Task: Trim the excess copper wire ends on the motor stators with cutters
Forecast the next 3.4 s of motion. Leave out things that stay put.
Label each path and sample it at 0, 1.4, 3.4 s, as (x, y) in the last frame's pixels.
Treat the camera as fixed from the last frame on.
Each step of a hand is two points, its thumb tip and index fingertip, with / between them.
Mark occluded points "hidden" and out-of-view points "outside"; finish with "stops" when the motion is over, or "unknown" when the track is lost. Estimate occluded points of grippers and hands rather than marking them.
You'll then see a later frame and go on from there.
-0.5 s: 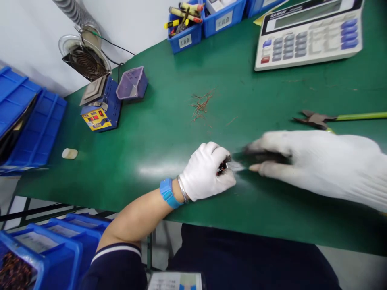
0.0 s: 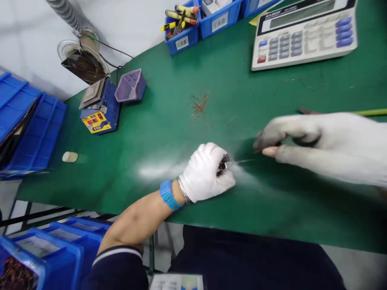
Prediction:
left hand: (227, 170)/(225, 164) (229, 169)/(224, 167) (222, 156)/(222, 152)

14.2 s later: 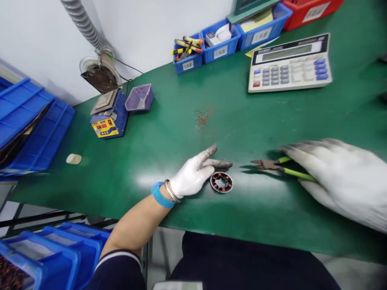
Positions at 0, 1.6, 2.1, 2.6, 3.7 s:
green-handled wire cutters: (281, 167) (246, 153) hidden hidden (269, 160)
left hand: (222, 168)/(217, 146) (220, 171)/(218, 143) (220, 170)/(212, 141) (209, 163)/(198, 134) (198, 150)/(187, 132)
right hand: (297, 171)/(279, 154) (256, 161)/(245, 141) unknown

